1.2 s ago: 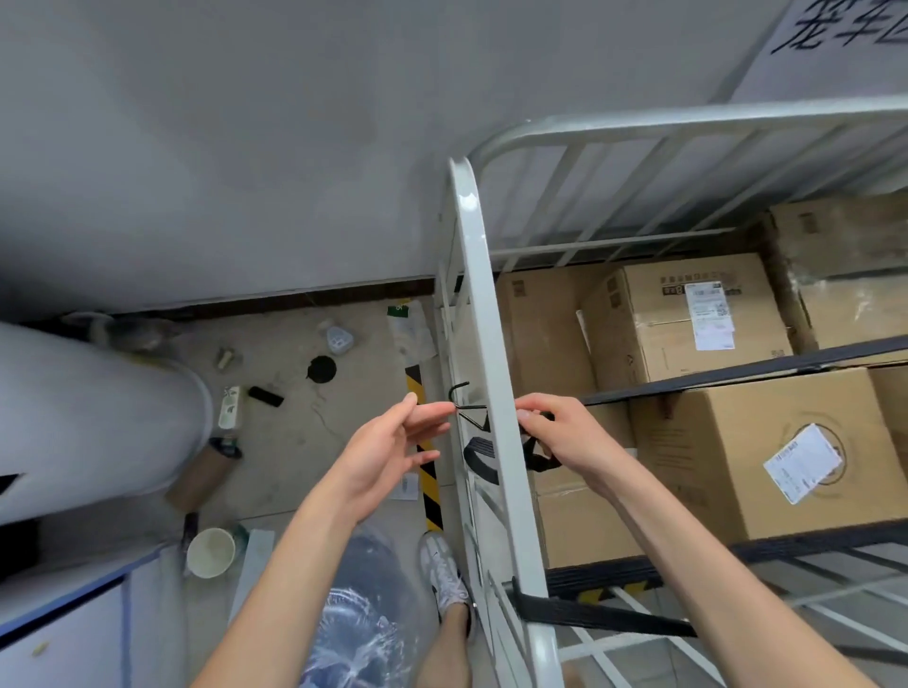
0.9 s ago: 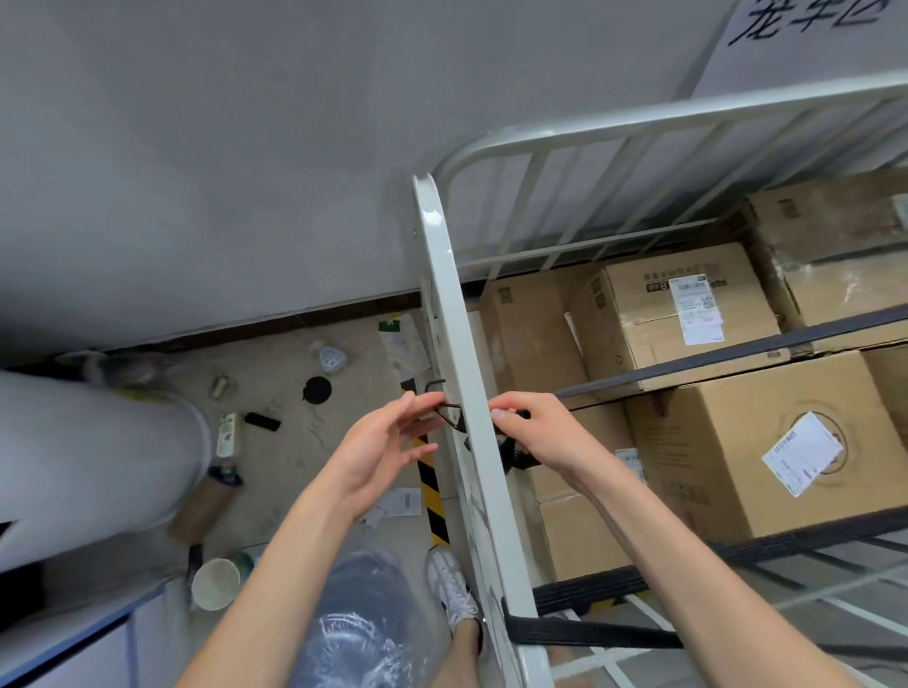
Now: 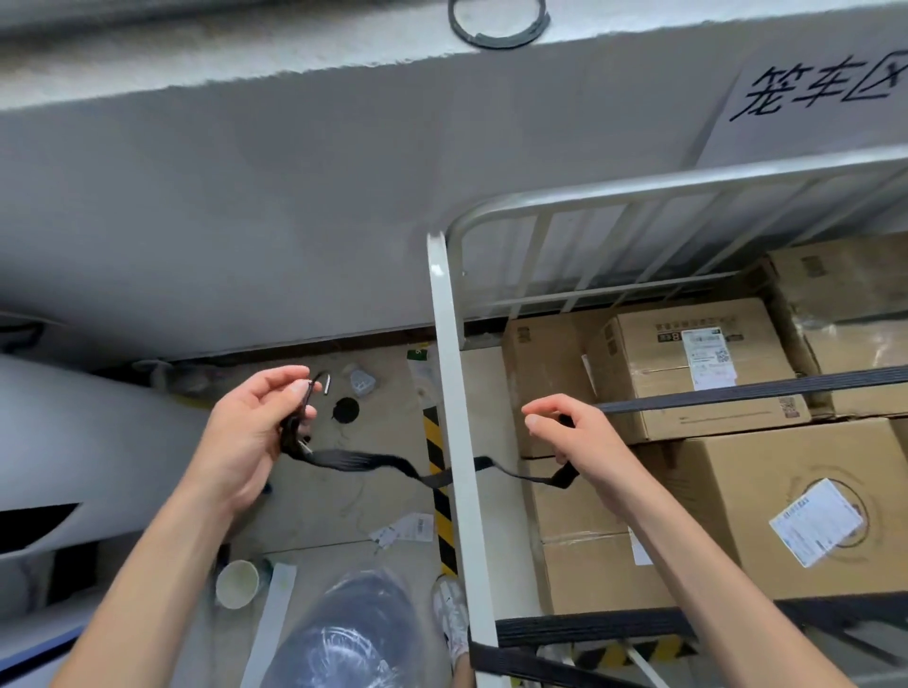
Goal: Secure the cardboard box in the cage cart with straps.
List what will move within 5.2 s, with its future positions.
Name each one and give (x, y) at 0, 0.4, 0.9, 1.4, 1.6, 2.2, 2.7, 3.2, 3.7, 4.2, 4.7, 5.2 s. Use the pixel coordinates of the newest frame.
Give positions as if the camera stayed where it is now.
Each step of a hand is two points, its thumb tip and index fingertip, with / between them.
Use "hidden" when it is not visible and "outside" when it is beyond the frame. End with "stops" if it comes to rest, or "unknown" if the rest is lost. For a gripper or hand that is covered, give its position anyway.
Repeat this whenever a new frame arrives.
black elastic strap with metal hook: (480, 464) (486, 487) (482, 451) (478, 441) (479, 438) (480, 429) (489, 477) (490, 468) (495, 498) (487, 479) (529, 458) (696, 515)
left hand: (300, 387)/(304, 372) (308, 448)/(325, 419) (310, 410)/(324, 409) (342, 428)/(352, 424) (361, 403)/(375, 392) (382, 417)/(405, 403) (414, 446)/(428, 428) (420, 452)/(438, 432) (421, 456)/(444, 435) (412, 447)/(428, 427) (485, 415)/(505, 394) (732, 421)/(704, 421)
right hand: (528, 416)/(521, 410) (549, 414)/(531, 408) (534, 413)/(519, 408) (521, 406)/(508, 402) (520, 401)/(507, 396) (496, 401)/(492, 395) (480, 416)/(476, 423) (481, 423)/(478, 426) (468, 438)/(465, 442) (476, 433)/(477, 445) (587, 430)/(583, 437) (777, 477)/(760, 462)

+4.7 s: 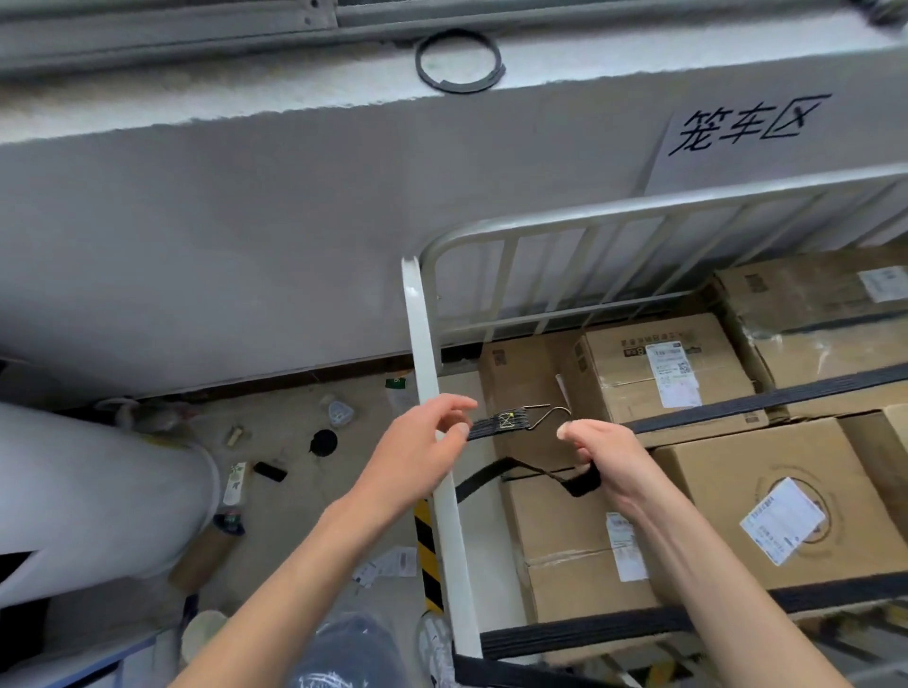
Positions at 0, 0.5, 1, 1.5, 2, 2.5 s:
black elastic strap with metal hook: (504, 464) (664, 509) (773, 423) (769, 379) (848, 388) (827, 378)
left hand: (460, 422)/(478, 402) (690, 419)/(665, 421) (784, 283)/(775, 300) (816, 223)/(820, 239) (865, 203)/(862, 212) (859, 198)/(845, 200)
right hand: (558, 436)/(555, 442) (732, 466)/(717, 454) (858, 400)/(811, 390) (903, 264)/(879, 259) outside outside

